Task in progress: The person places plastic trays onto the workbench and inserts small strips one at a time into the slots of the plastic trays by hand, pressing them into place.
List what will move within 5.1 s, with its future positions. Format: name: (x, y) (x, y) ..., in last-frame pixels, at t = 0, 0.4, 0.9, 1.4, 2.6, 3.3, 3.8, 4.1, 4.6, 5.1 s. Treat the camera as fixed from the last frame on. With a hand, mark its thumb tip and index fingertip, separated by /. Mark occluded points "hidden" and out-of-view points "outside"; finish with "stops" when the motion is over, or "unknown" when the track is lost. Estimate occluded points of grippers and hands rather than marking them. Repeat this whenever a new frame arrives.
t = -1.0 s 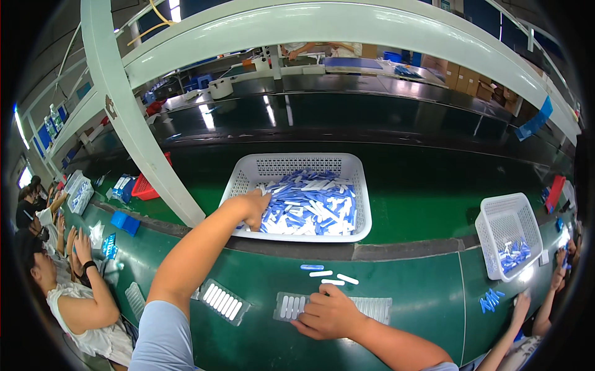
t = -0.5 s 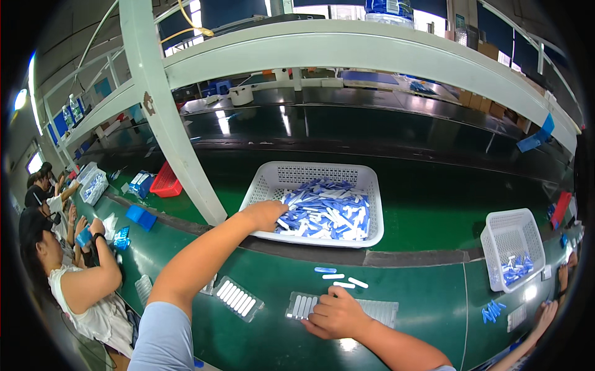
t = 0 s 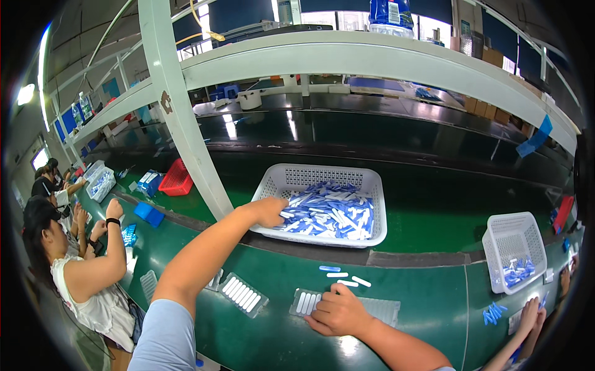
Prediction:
handful of blue and white strips: hidden hidden hidden hidden (282, 182) (274, 179) (305, 315) hidden hidden hidden
left hand: (283, 220)/(285, 210) (289, 222)/(292, 207) (270, 236)/(291, 200) (288, 227)/(292, 208) (295, 189)/(290, 189) (291, 181)/(297, 180) (315, 320)/(320, 319) (316, 327)/(326, 325) (308, 325)/(316, 323) (303, 332)/(320, 329)
right hand: (309, 317)/(324, 319) (308, 317)/(324, 319) (308, 320)/(322, 321) (308, 320)/(321, 322) (309, 319)/(324, 320) (309, 318)/(324, 320) (300, 340)/(297, 316) (308, 327)/(301, 307) (297, 339)/(285, 316) (297, 339)/(282, 317)

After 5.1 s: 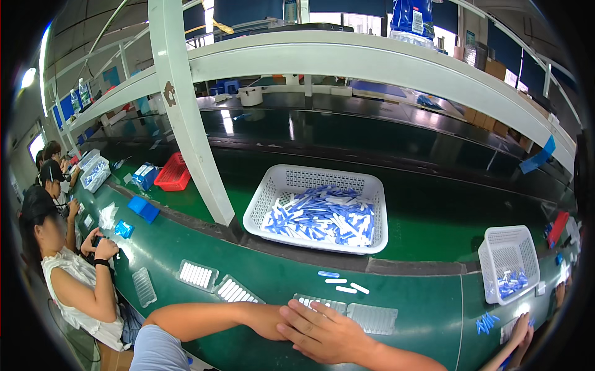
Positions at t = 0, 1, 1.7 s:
left hand: (302, 337)/(318, 335) (324, 312)/(330, 313) (321, 326)/(318, 328)
right hand: (296, 345)/(281, 323) (297, 340)/(307, 306) (296, 343)/(301, 311)

